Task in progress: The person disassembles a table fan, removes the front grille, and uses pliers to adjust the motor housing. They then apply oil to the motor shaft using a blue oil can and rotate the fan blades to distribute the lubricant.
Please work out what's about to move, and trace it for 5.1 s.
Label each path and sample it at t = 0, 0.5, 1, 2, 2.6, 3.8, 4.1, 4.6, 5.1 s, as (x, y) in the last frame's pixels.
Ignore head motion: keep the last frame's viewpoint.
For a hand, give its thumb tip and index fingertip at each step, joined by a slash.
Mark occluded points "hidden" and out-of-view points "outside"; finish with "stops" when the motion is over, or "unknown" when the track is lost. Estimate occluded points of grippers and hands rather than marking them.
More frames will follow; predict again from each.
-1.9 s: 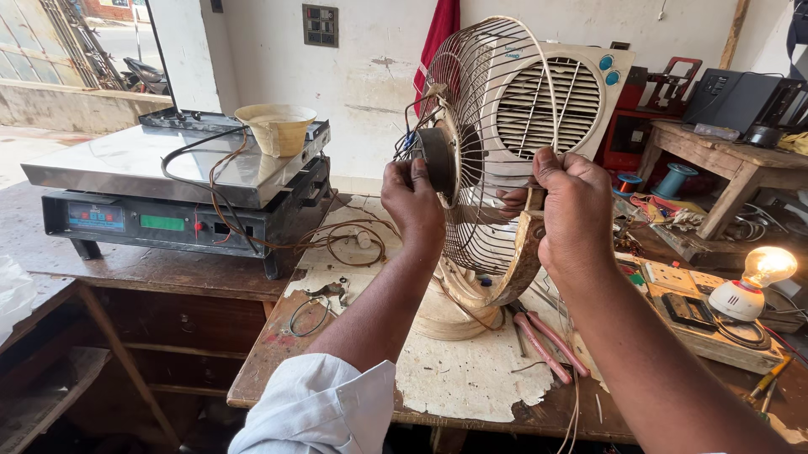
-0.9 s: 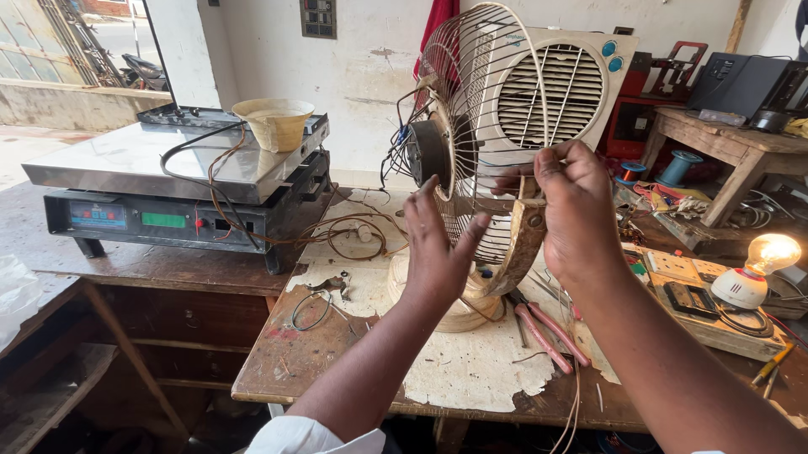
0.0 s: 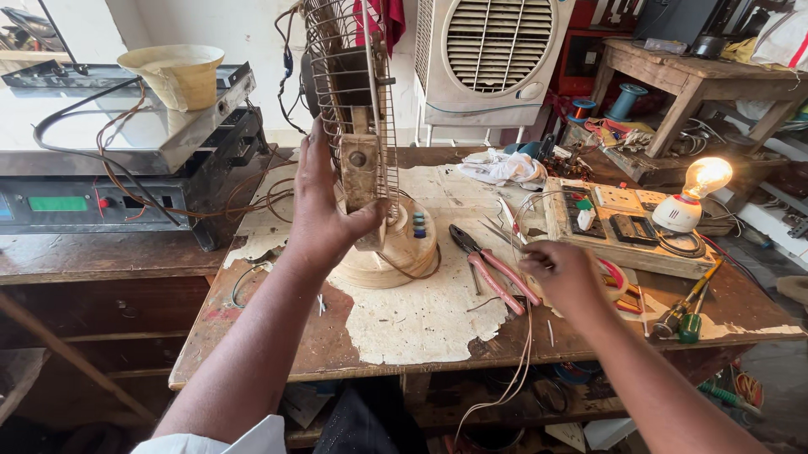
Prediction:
table fan with wire grille: (360, 132) (354, 129) (363, 129) (371, 132) (366, 129) (382, 135) (392, 131) (389, 130) (381, 137)
long thin metal bolt: hidden hidden hidden (440, 111) (413, 99) hidden hidden hidden hidden
left hand: (393, 207)/(319, 107) (389, 188)/(320, 124) (301, 184)/(292, 156) (279, 178)/(246, 155) (274, 183)/(241, 150) (275, 131)/(207, 106) (349, 122)/(328, 94) (369, 123)/(366, 115) (370, 144)/(367, 119)
right hand: (522, 266)/(524, 254) (490, 296)/(479, 262) (492, 252)/(500, 255) (461, 119)/(459, 114) (428, 97)/(425, 106) (485, 168)/(502, 145) (471, 200)/(493, 187) (363, 242)/(386, 226) (395, 263)/(404, 229)

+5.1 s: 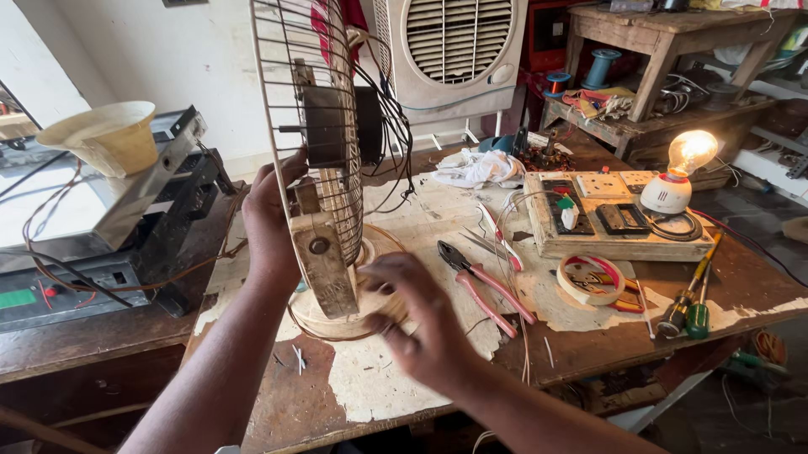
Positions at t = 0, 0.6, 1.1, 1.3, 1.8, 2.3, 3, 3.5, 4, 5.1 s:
left hand: (315, 184)/(307, 157) (270, 244)/(257, 209) (208, 337)/(216, 330) (188, 327)/(190, 307) (231, 326)/(230, 313) (187, 345)/(173, 327) (80, 395)/(22, 373) (87, 330)/(53, 320) (70, 322)/(52, 318) (78, 348)/(58, 336)
right hand: (360, 314)/(362, 276) (491, 318)/(481, 304) (505, 307)/(495, 287) (508, 308)/(500, 285) (509, 310)/(499, 287) (427, 290)/(423, 262) (310, 323)/(288, 311) (289, 343)/(274, 330) (289, 322)/(280, 308) (279, 337)/(268, 314)

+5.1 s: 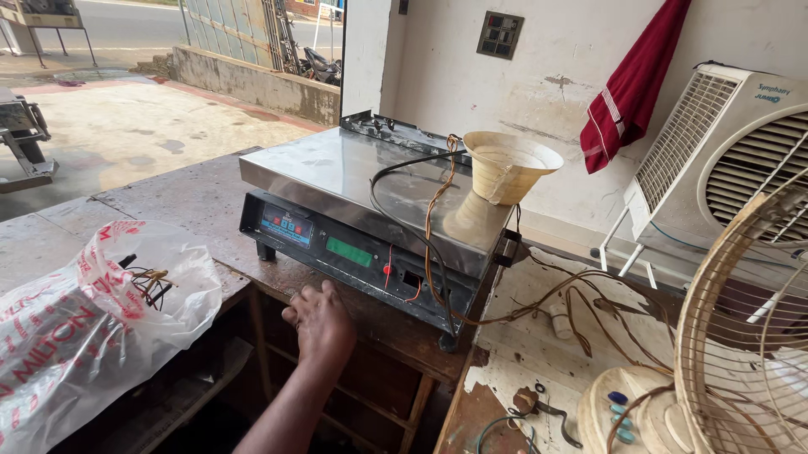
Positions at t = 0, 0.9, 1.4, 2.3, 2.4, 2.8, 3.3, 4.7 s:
table fan with wire grille: (739, 353) (739, 353) (739, 353) (764, 360) (759, 357) (753, 360) (742, 358) (721, 348)
left hand: (330, 316)/(323, 295) outside outside outside outside outside outside outside
right hand: (479, 422)/(477, 388) outside outside outside outside outside outside outside

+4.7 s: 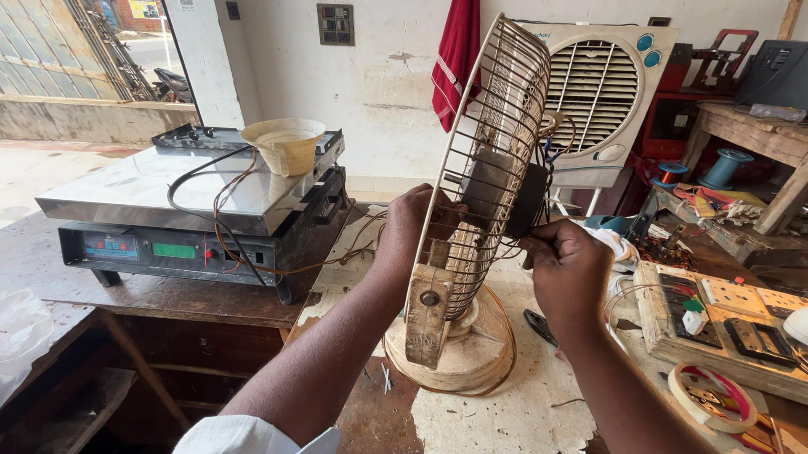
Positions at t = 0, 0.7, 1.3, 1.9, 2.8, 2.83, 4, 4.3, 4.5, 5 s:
table fan with wire grille: (473, 227) (478, 226) (479, 228) (480, 229) (478, 226) (478, 226) (475, 231) (477, 236) (475, 230) (446, 260)
left hand: (463, 215)/(457, 220) (464, 210)/(454, 219) (464, 212)/(458, 217) (465, 211)/(460, 217) (464, 210)/(460, 215) (464, 210)/(460, 215) (398, 99)/(402, 115) (557, 60)/(529, 12) (467, 54)/(482, 40) (292, 108)/(313, 151)
right hand: (530, 238)/(526, 237) (542, 226)/(531, 239) (534, 226)/(521, 234) (538, 227)/(523, 234) (529, 233)/(524, 245) (531, 231)/(524, 242) (558, 311)/(555, 309) (497, 348)/(491, 367) (491, 347)/(485, 365) (496, 333)/(512, 333)

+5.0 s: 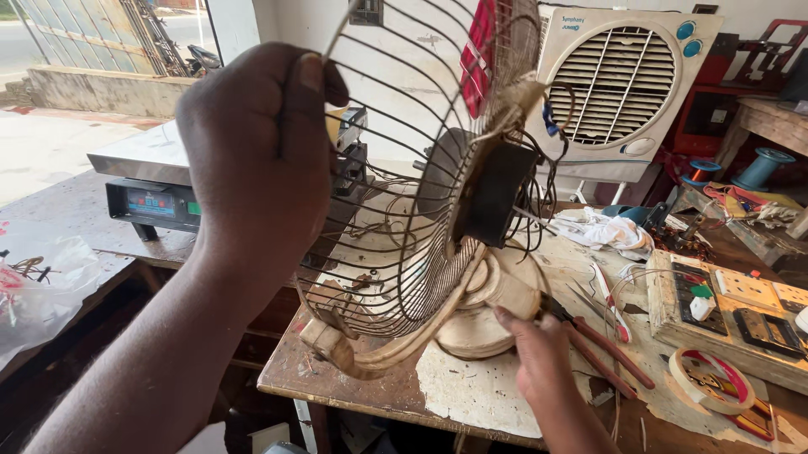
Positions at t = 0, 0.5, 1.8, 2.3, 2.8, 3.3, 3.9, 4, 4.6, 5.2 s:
table fan with wire grille: (448, 221) (451, 239) (433, 289) (433, 289) (436, 287) (436, 287) (436, 287) (436, 287) (436, 291) (417, 289)
pink-handled pliers: (591, 340) (591, 340) (591, 340) (591, 340) (591, 340) (591, 340) (587, 343) (583, 338) (699, 314) (434, 258)
left hand: (311, 58)/(328, 101) (264, 249)/(289, 263) (423, 289)/(416, 261) (368, 249)/(356, 239) (410, 254)/(402, 255) (365, 261)/(356, 214) (419, 276)/(421, 235) (451, 286)/(455, 242) (423, 297)/(389, 230) (426, 294)/(414, 234)
right hand: (499, 307)/(515, 309) (597, 235)/(623, 210) (543, 244)/(582, 200) (542, 245)/(584, 198) (691, 311)/(723, 299) (771, 401)/(784, 382) (592, 382)/(612, 353) (606, 378)/(613, 352) (667, 369)/(689, 338) (531, 287)/(505, 238)

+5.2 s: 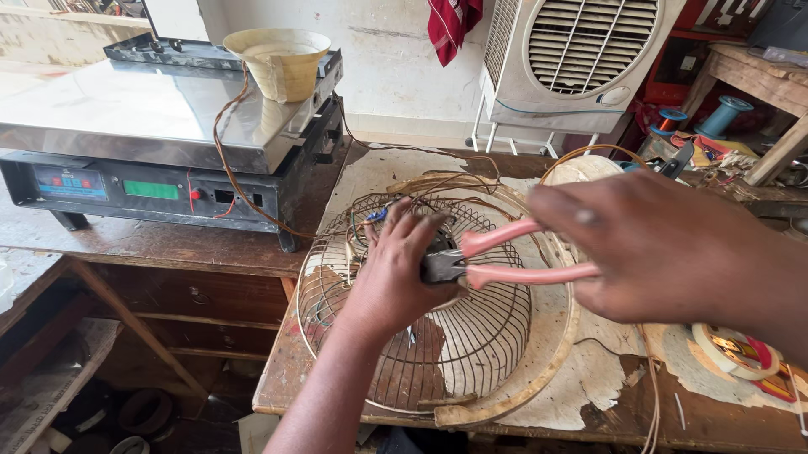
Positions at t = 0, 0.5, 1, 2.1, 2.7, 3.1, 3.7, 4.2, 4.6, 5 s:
pink-handled pliers: (495, 256) (449, 209) (486, 194) (464, 183) (479, 161) (483, 193) (487, 181) (498, 193) (507, 215) (494, 202)
left hand: (458, 288)/(441, 216) (450, 259)/(433, 233) (462, 291)/(455, 242) (446, 277)/(445, 239) (493, 217)/(483, 190) (497, 240)/(492, 230) (520, 199)/(511, 202) (512, 224)/(489, 167) (521, 206)/(501, 189) (497, 222)/(504, 189)
right hand: (607, 282)/(567, 221) (498, 164)/(485, 86) (520, 103)/(504, 144) (488, 126)/(453, 132) (466, 115)/(485, 112) (502, 186)/(457, 101) (457, 121)/(502, 91) (475, 153)/(491, 131) (461, 124)/(484, 113) (473, 176)/(492, 152)

